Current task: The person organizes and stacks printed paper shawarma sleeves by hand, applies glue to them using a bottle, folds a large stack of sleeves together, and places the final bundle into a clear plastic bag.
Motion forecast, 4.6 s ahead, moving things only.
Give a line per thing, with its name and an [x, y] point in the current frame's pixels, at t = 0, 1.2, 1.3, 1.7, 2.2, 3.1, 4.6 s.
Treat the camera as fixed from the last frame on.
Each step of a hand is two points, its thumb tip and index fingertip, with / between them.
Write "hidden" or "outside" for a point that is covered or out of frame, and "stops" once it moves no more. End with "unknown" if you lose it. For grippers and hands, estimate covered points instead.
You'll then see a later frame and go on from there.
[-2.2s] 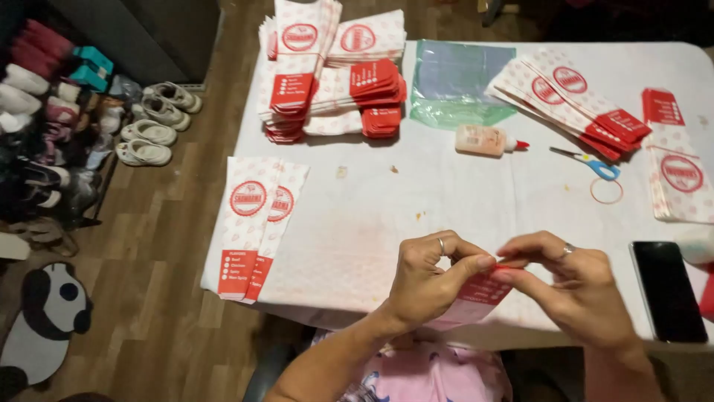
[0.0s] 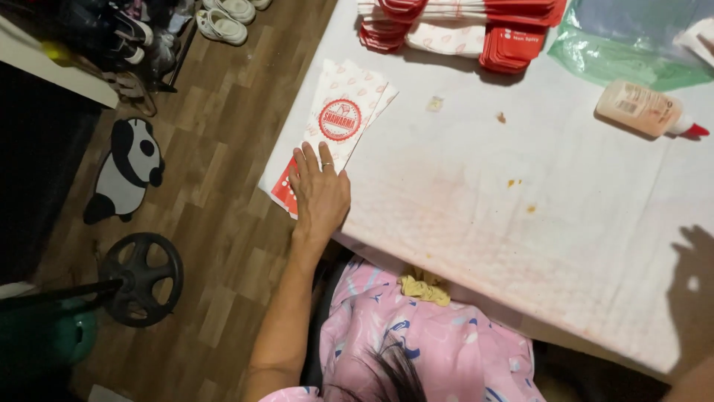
red and white shawarma paper sleeve: [330, 136] [518, 218] [523, 222] [514, 213] [514, 204] [500, 195] [452, 171]
red and white shawarma paper sleeve: hidden hidden hidden hidden hidden [523, 225] [508, 192]
red and white shawarma paper sleeve: hidden hidden hidden [556, 239] [611, 235] [607, 233] [616, 239]
left hand: [341, 173]/[320, 144] [498, 225]/[491, 229] [508, 229]/[504, 223] [495, 220]/[490, 223] [496, 213]/[485, 207] [481, 207]/[474, 200] [559, 311]/[555, 300]
right hand: [689, 256]/[688, 232] [521, 258]/[549, 232] [522, 256]/[547, 235] [551, 249]/[573, 237] [613, 250]/[653, 247] [557, 229]/[592, 225] [577, 321]/[583, 320]

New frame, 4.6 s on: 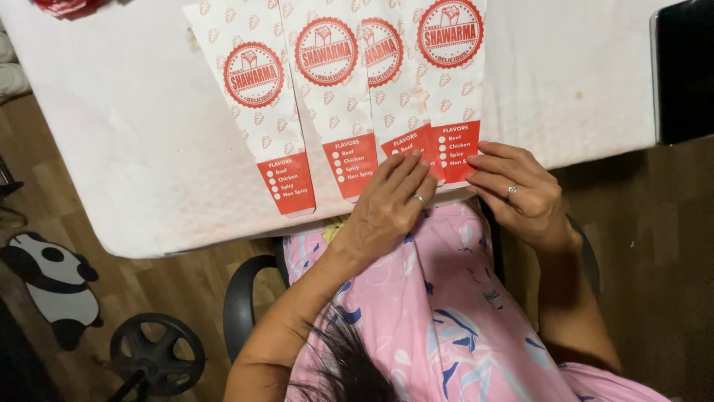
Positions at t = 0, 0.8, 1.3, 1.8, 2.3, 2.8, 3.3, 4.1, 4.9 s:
left hand: [439, 189]/[433, 178] [462, 184]/[454, 179] [458, 177]/[452, 175] [427, 198]/[425, 181] [408, 199]/[404, 189] [404, 186]/[402, 183] [395, 191]/[401, 181] [354, 203]/[350, 193] [349, 199]/[347, 206]
right hand: [464, 183]/[468, 179] [470, 176]/[474, 178] [462, 174]/[473, 166] [478, 166]/[473, 157] [418, 188]/[420, 185] [417, 182]/[424, 182] [421, 178]/[415, 180] [364, 199]/[364, 190] [357, 194]/[365, 198]

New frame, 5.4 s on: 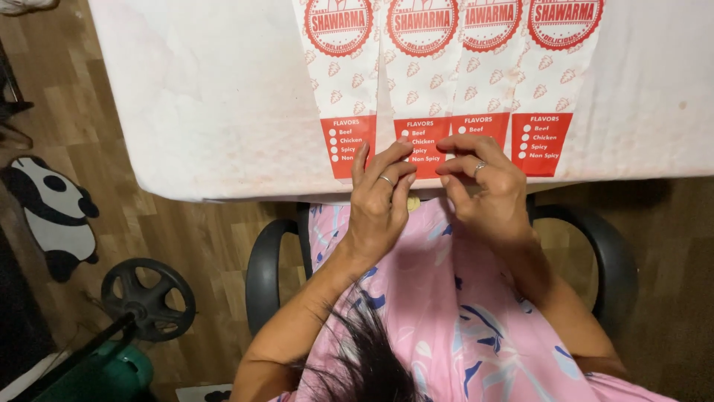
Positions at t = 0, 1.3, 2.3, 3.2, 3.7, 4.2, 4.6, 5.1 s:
glue bottle with red nozzle: hidden hidden hidden hidden hidden outside [631, 181] [632, 191]
left hand: [413, 172]/[413, 170] [351, 192]/[347, 163] [350, 181]/[343, 186] [351, 169]/[362, 155] [424, 168]/[442, 152] [545, 157]/[536, 159] [545, 170]/[543, 156] [542, 178]/[545, 155]
right hand: [443, 173]/[439, 171] [358, 188]/[357, 172] [361, 174]/[372, 177] [539, 124]/[544, 109] unknown

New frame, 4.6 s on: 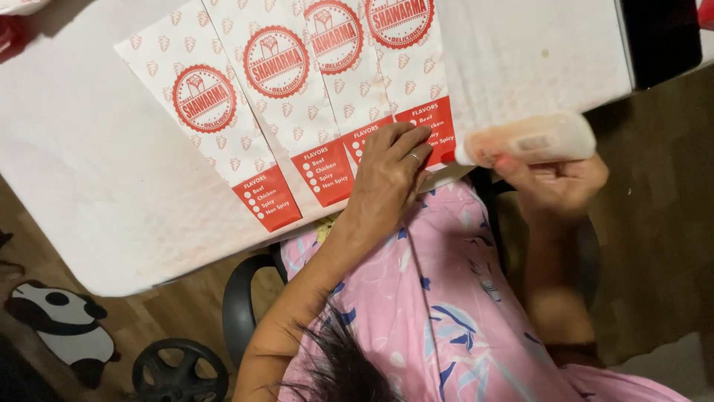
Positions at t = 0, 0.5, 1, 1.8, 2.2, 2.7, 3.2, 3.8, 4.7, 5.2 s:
glue bottle with red nozzle: [522, 142] [523, 152] [543, 154] [527, 152] [504, 153] [558, 140] [458, 157] [465, 163] [464, 146] [367, 182]
left hand: [434, 162]/[430, 149] [436, 170]/[431, 147] [438, 162]/[430, 146] [413, 155]/[429, 142] [417, 152]/[429, 145] [392, 153]/[393, 149] [383, 193]/[373, 174] [377, 177]/[372, 168] [320, 187]/[319, 185] [334, 217]/[319, 188]
right hand: [501, 155]/[523, 146] [476, 161]/[474, 157] [522, 157]/[550, 175] [505, 157]/[519, 153] [485, 162]/[496, 151] [547, 150]/[565, 114] [440, 174]/[456, 157] [441, 171]/[439, 162] [451, 161]/[467, 141] [365, 200]/[370, 182]

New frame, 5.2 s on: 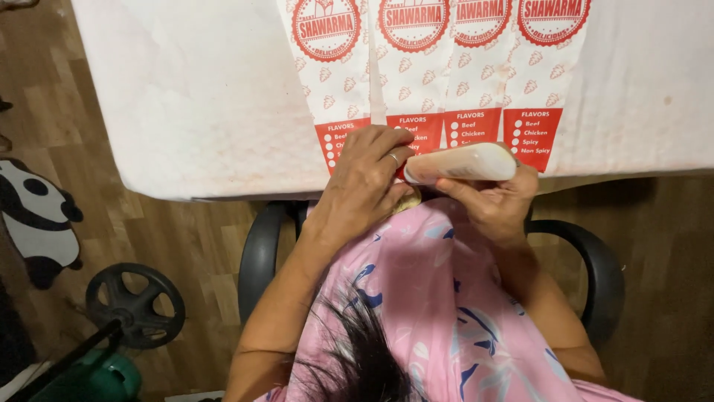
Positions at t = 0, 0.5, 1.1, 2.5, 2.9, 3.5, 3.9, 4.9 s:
glue bottle with red nozzle: [459, 165] [506, 168] [523, 165] [438, 158] [394, 164] [404, 156] [659, 113] outside
left hand: [412, 189]/[412, 154] [420, 168]/[411, 156] [382, 154]/[402, 146] [338, 180]/[344, 168] [317, 168]/[345, 171] [313, 168]/[342, 173] [318, 164]/[341, 160] unknown
right hand: [450, 182]/[461, 166] [494, 183]/[503, 172] [509, 172]/[528, 170] [422, 172]/[443, 169] [384, 184]/[396, 164] [400, 177]/[416, 157] [691, 107]/[668, 112] outside

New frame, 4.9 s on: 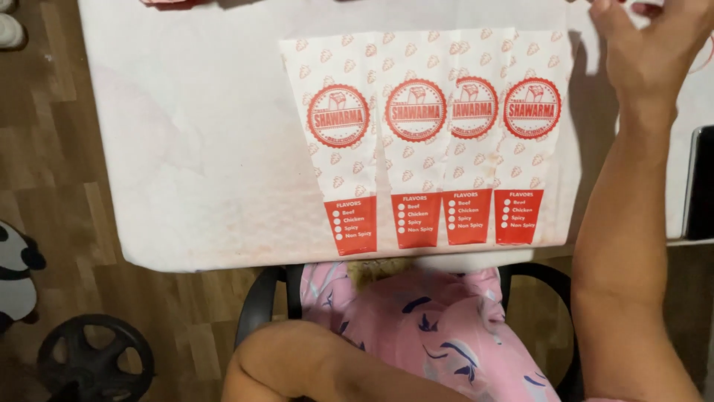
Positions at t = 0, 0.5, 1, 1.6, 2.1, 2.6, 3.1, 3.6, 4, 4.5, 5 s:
red and white shawarma paper sleeve: [527, 138] [527, 138] [515, 151] [512, 150] [512, 152] [510, 152] stops
right hand: outside [643, 174]/[663, 165] [555, 260]/[557, 249] [556, 256]/[560, 247] [558, 259]/[562, 250] [557, 264]/[558, 252] [562, 267]/[558, 265] [557, 262]/[560, 259] [561, 261]/[558, 259] [552, 248]/[554, 252] [546, 243]/[561, 235]

